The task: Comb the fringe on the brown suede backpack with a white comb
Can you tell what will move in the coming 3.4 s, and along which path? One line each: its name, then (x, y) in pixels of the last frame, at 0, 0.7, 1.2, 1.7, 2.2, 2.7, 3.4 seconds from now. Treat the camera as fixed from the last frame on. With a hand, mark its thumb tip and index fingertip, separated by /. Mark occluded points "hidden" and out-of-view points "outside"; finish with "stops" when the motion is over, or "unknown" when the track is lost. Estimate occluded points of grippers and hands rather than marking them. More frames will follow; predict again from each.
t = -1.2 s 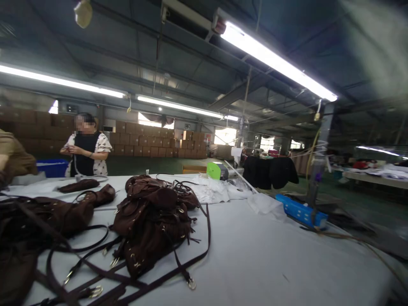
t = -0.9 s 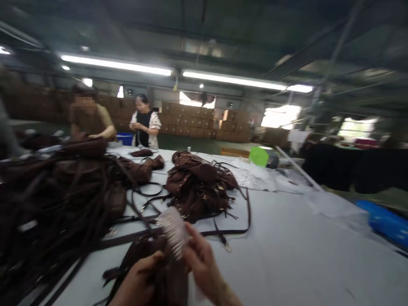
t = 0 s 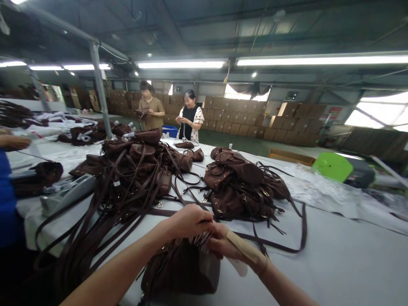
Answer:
white comb: (220, 245) (206, 228) (213, 237) (218, 244) (195, 253) (234, 255) (235, 251)
brown suede fringed backpack: (182, 268) (185, 259) (182, 263) (176, 264) (181, 273) (198, 263) (192, 243)
left hand: (215, 224)/(206, 230) (201, 237)/(211, 231) (185, 233)/(189, 239) (196, 272)/(204, 268) (159, 228)/(164, 244) (186, 240)/(189, 245) (175, 230)/(178, 233)
right hand: (211, 243)/(199, 236) (209, 219)/(205, 238) unknown

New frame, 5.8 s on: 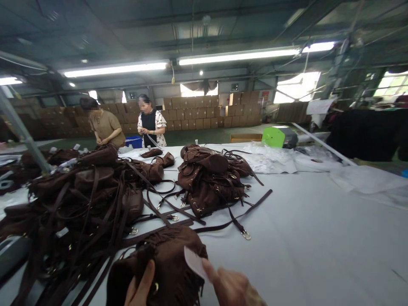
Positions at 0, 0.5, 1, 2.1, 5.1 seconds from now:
white comb: (196, 263) (237, 241) (219, 243) (189, 252) (149, 251)
brown suede fringed backpack: hidden (187, 278) (166, 273) (172, 285) (143, 293)
right hand: (223, 269)/(215, 247) (239, 260)/(232, 244) (225, 258)/(222, 255) (195, 261)/(189, 260) (154, 251)/(152, 242)

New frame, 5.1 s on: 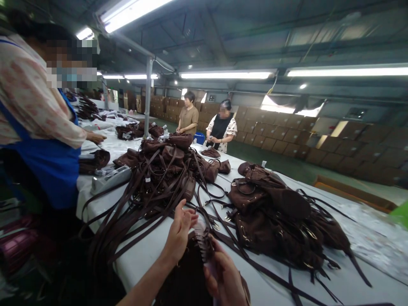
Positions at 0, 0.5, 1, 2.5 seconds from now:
white comb: (203, 245) (211, 245) (198, 262) hidden
brown suede fringed backpack: (190, 276) (197, 291) (212, 286) (187, 280)
left hand: (189, 212)/(185, 201) (217, 276)/(224, 254) (205, 245)/(206, 242) (207, 227)/(209, 214)
right hand: (211, 250)/(204, 238) (218, 250)/(212, 235) (205, 259)/(202, 253) unknown

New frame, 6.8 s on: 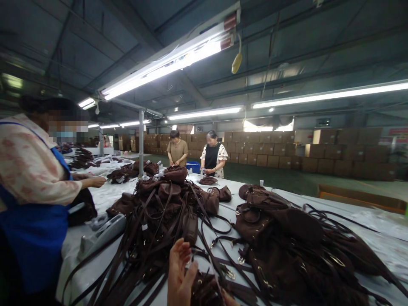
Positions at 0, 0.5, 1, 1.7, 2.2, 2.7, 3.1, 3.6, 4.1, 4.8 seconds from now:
brown suede fringed backpack: (204, 291) outside outside outside outside outside outside outside outside outside

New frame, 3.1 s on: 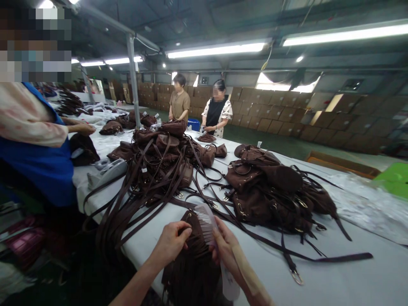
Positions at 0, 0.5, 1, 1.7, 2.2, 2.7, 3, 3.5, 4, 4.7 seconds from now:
white comb: (207, 225) (206, 237) (186, 291) (216, 231) (209, 239) (210, 232) (211, 226) (204, 199) (211, 203) (202, 219)
brown suede fringed backpack: (194, 268) (187, 263) (196, 253) (190, 252) (192, 251) (187, 255) (181, 251) (183, 241) (194, 249) (187, 240)
left hand: (192, 228)/(195, 231) (194, 227)/(198, 212) (198, 216)/(197, 217) (167, 203)/(167, 205) (190, 233)/(189, 230) (192, 206)/(190, 214) (210, 199)/(201, 206) (192, 180)/(193, 171) (214, 208)/(211, 216) (229, 205)/(219, 203)
right hand: (209, 227)/(208, 219) (206, 231)/(201, 231) (213, 273)/(207, 254) (223, 232)/(224, 223) (213, 237)/(214, 230) unknown

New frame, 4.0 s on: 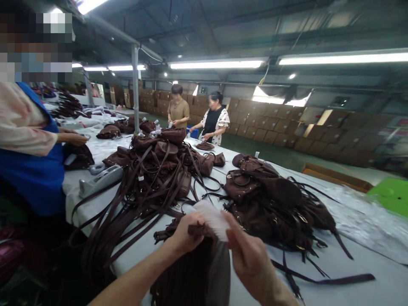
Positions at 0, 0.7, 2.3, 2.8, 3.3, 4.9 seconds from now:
white comb: (212, 220) (202, 236) hidden (232, 241) (211, 248) (230, 248)
brown suede fringed backpack: (193, 272) (186, 262) (195, 259) (198, 260) (192, 270) (193, 263)
left hand: (215, 224)/(211, 232) (230, 222)/(220, 218) (192, 216)/(199, 220) (207, 207)/(212, 217) (237, 230)/(230, 233) (203, 258)/(201, 253)
right hand: (227, 228)/(221, 209) (208, 233)/(212, 249) unknown

